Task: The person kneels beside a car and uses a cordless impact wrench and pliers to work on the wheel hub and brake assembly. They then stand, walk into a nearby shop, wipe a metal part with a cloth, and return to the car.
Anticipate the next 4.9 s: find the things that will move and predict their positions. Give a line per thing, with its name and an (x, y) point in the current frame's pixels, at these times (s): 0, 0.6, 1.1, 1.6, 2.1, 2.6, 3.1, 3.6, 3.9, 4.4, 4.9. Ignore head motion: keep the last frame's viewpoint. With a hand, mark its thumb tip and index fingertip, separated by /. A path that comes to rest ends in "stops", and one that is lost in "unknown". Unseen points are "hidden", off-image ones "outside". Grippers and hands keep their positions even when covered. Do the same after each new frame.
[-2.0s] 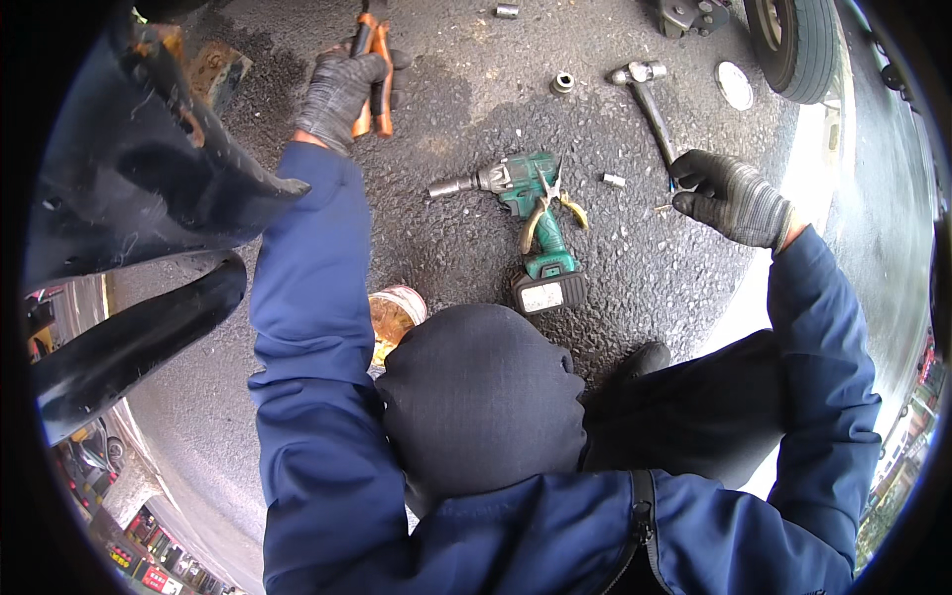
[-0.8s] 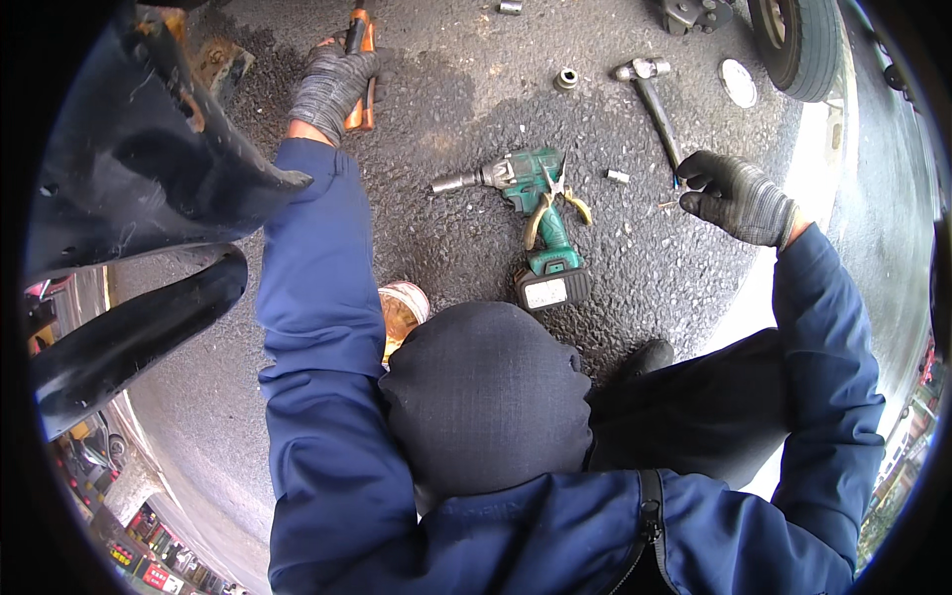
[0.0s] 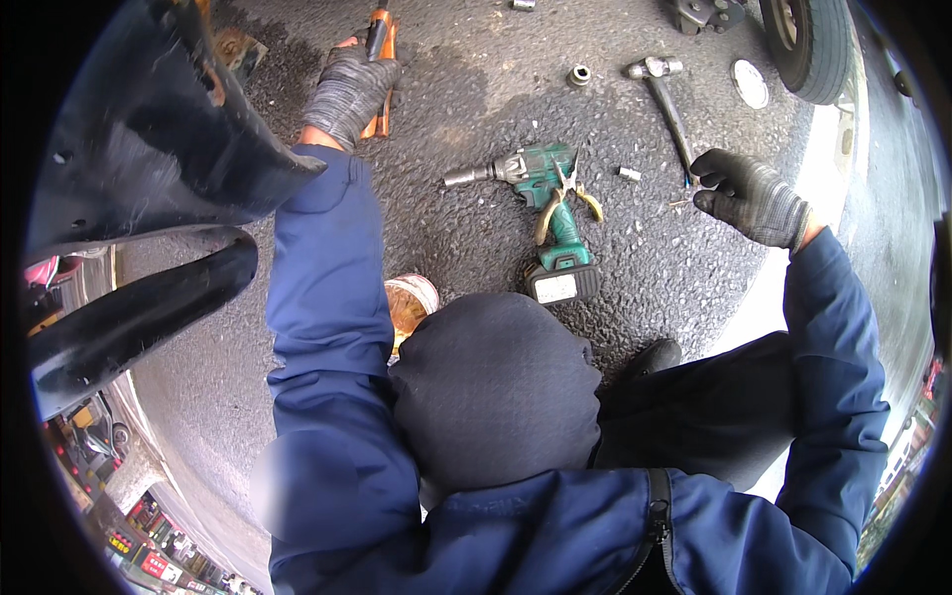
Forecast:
orange-handled pliers: (382, 37) (388, 44) (390, 47) (390, 29) (376, 33) (382, 32) (395, 30) (395, 24) (383, 26) (391, 28) (403, 63)
left hand: (397, 67)/(395, 48) (408, 68)/(403, 53) (407, 75)/(398, 54) (400, 53)/(394, 45) (407, 56)/(402, 43) (389, 49)/(392, 37) (400, 48)/(395, 25) (396, 41)/(394, 20) (406, 44)/(401, 26) (411, 50)/(401, 30) (435, 75)/(428, 65)
right hand: (700, 202)/(698, 175) (702, 202)/(699, 173) (700, 200)/(700, 170) (697, 204)/(696, 174) (695, 202)/(694, 175) (692, 201)/(691, 176) (693, 201)/(692, 176) (695, 203)/(694, 178) (697, 202)/(698, 178) (690, 203)/(689, 179) (670, 208)/(670, 180)

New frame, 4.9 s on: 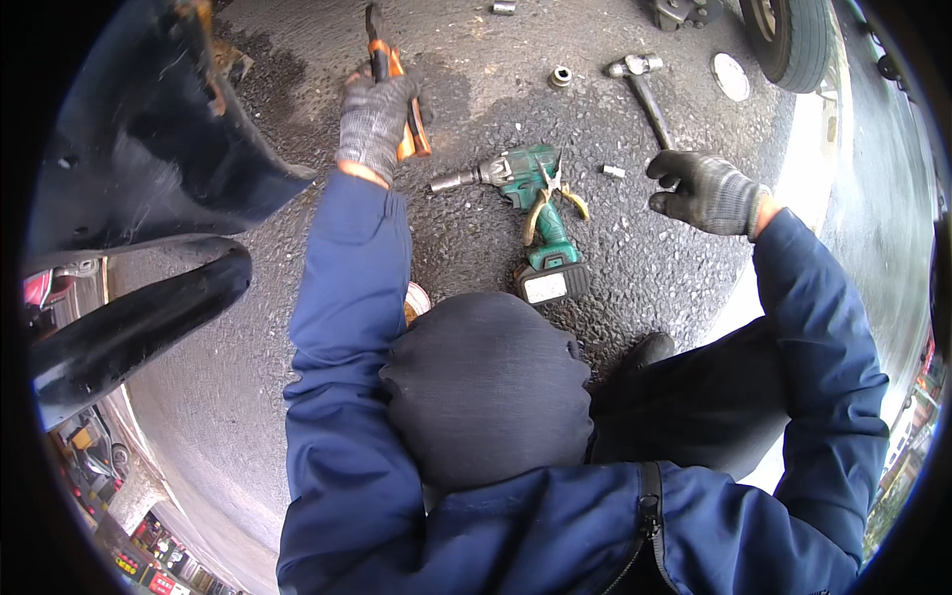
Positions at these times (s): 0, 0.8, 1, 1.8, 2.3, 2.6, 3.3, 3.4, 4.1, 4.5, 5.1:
orange-handled pliers: (387, 71) (451, 74) (450, 66) (409, 178) (413, 178) (414, 178) (416, 176) (417, 177) (431, 174) stops
yellow-handled needle-nose pliers: (552, 192) (535, 191) (532, 199) (451, 67) (432, 65) (438, 64) (450, 53) (448, 47) outside (454, 35) (449, 33)
left hand: (418, 82)/(412, 72) (475, 101)/(481, 82) (474, 90)/(481, 75) (431, 206)/(433, 183) (431, 207)/(435, 185) (432, 204)/(434, 178) (434, 209)/(437, 186) (435, 209)/(438, 185) (446, 206)/(451, 171) stops
right hand: (654, 202)/(654, 175) (558, 215)/(564, 203) (554, 221)/(562, 211) (467, 89)/(452, 67) (441, 65)/(428, 66) (439, 65)/(423, 62) (428, 63)/(435, 54) (426, 60)/(435, 53) (412, 15)/(422, 25) (426, 13)/(431, 32) (430, 6)/(435, 22)

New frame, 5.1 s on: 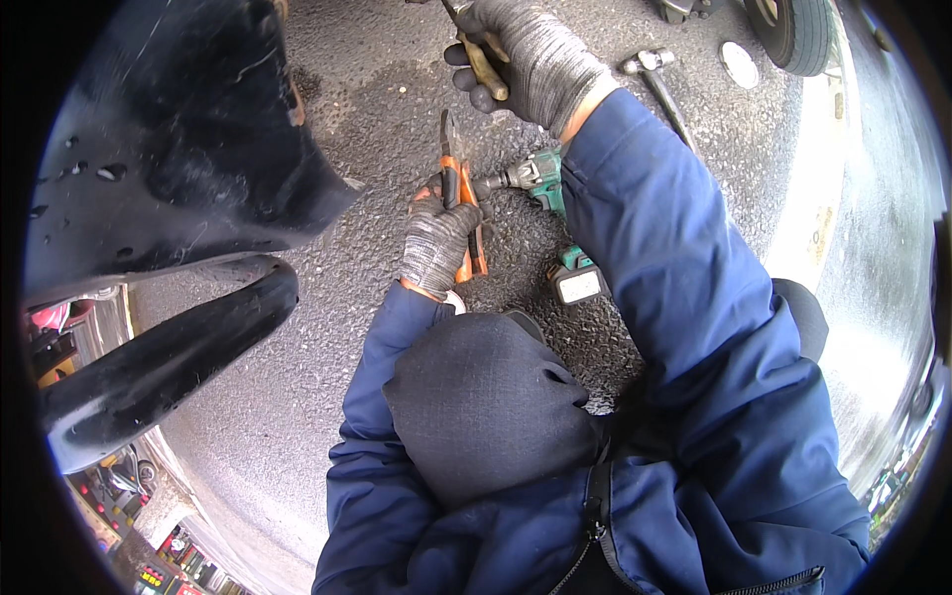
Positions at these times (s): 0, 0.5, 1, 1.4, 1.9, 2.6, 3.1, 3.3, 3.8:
yellow-handled needle-nose pliers: (473, 42) (453, 21) (455, 41) (489, 27) (483, 20) (397, 62) (502, 55) (502, 70) (479, 72)
right hand: (453, 16)/(457, 31) outside/(453, 14) (460, 30)/(436, 48) (489, 53)/(499, 44) (499, 44)/(504, 39) (375, 47)/(376, 66) (484, 84)/(495, 78) (491, 90)/(500, 84) (488, 104)/(474, 88)

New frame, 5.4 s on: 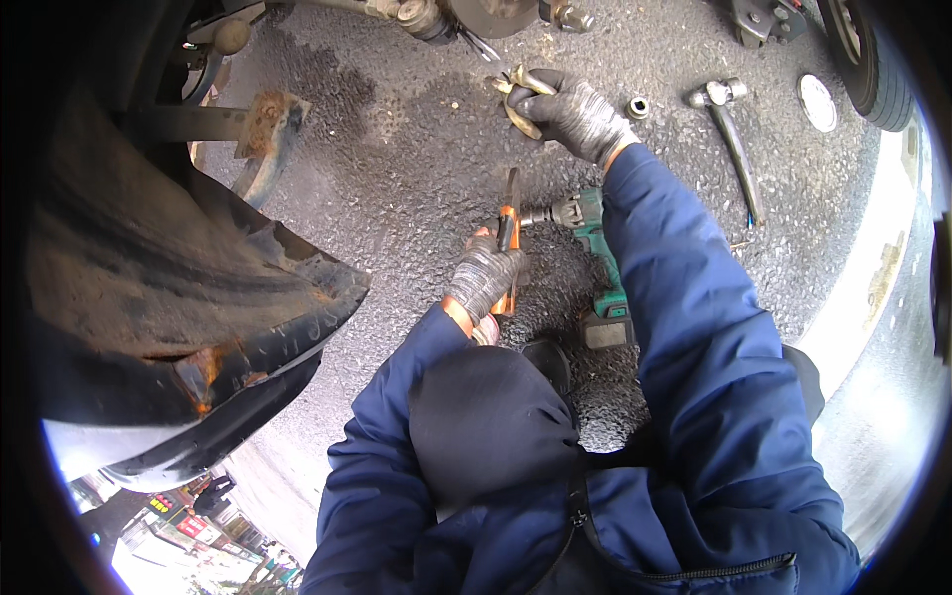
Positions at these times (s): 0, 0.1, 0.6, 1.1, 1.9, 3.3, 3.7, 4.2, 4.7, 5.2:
orange-handled pliers: (507, 232) (504, 235) (494, 239) (491, 239) (597, 243) (673, 312) (681, 322) (671, 306) (655, 295) (655, 295)
yellow-handled needle-nose pliers: (515, 85) (521, 83) (525, 81) (507, 56) (599, 180) (674, 225) (682, 242) (692, 237) (664, 240) (670, 239)
wheel hub with brake disc: (498, 7) (498, 7) (498, 7) (498, 7) (498, 7) (498, 7) (498, 7) (498, 7) outside outside
left hand: (524, 259)/(518, 238) (518, 264)/(513, 239) (508, 268)/(507, 241) (512, 268)/(506, 245) (572, 253)/(570, 242) (408, 5)/outside (402, 8)/outside (395, 47)/(416, 33) outside (522, 12)/outside
right hand: (522, 109)/(514, 101) (530, 103)/(516, 95) (535, 100)/(521, 99) (528, 84)/(514, 62) (573, 211)/(579, 189) (652, 255)/(663, 235) (659, 272)/(670, 253) (665, 253)/(681, 243) (661, 240)/(673, 229) (673, 94)/(676, 83)

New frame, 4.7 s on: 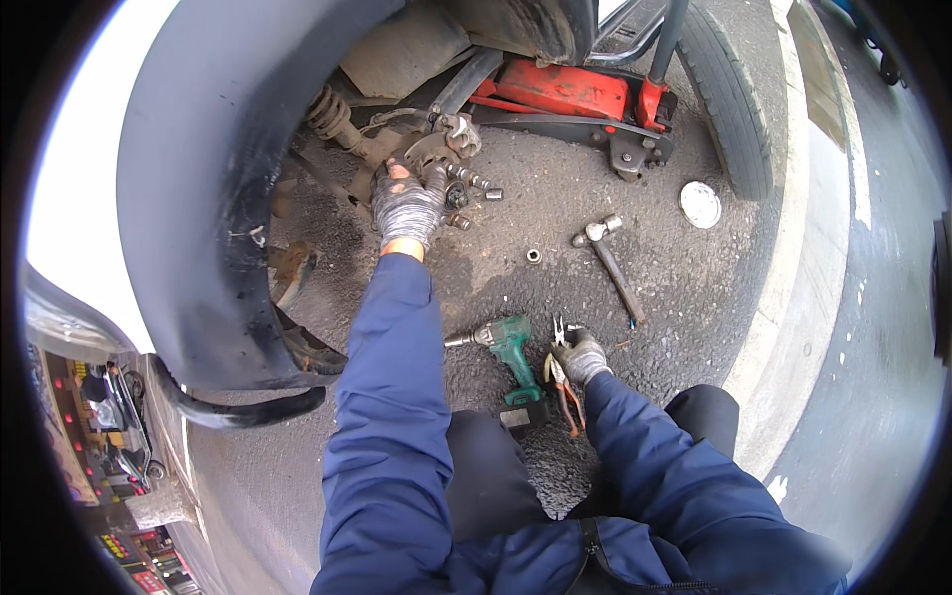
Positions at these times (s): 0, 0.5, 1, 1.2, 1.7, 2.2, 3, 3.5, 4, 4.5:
left hand: (436, 167)/(392, 162) (439, 212)/(393, 199) (448, 186)/(396, 166) (433, 187)/(395, 170) (454, 170)/(404, 148) (455, 171)/(408, 150) (456, 171)/(412, 159) (453, 164)/(413, 145) (454, 149)/(420, 130) (458, 146)/(413, 133)
right hand: (555, 348)/(569, 339) (510, 260)/(524, 247) (503, 196)/(516, 184) (489, 152)/(496, 147) (439, 121)/(436, 122) (436, 126)/(431, 130) (448, 114)/(438, 123) (450, 124)/(434, 143) (485, 120)/(472, 152) (599, 201)/(599, 209)

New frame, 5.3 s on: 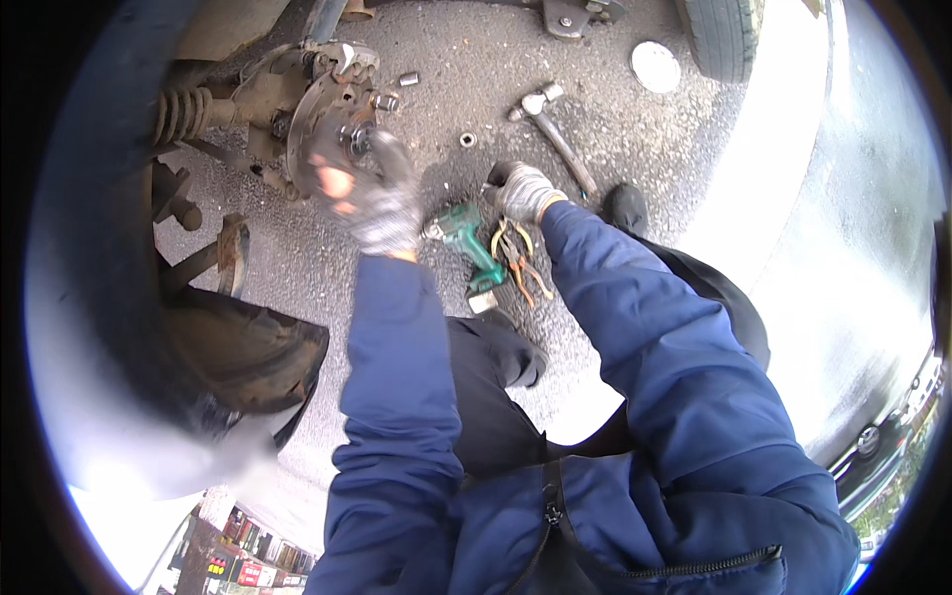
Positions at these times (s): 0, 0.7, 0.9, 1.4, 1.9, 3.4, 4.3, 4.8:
small chrome socket: (494, 193) (551, 303) (617, 277) (654, 251) (664, 238) (546, 449) (579, 462) (535, 483)
wide steel socket: (467, 140) (467, 140) (467, 140) (458, 143) (407, 99) (450, 408) (535, 519) (514, 533)
dark steel socket: (408, 79) (408, 79) (408, 79) (408, 79) (408, 79) (447, 388) hidden hidden
left hand: (387, 132)/(340, 121) (468, 201)/(456, 202) (467, 171)/(440, 160) (451, 145)/(455, 144) (408, 100)/(394, 94) (427, 372)/(445, 365) (528, 475)/(545, 468) (512, 497)/(518, 486)
right hand: (490, 195)/(494, 187) (565, 303)/(557, 294) (634, 267)/(622, 258) (657, 225)/(646, 228) (662, 206)/(653, 220) (549, 453)/(540, 447) (573, 479)/(570, 470) (530, 504)/(526, 490)

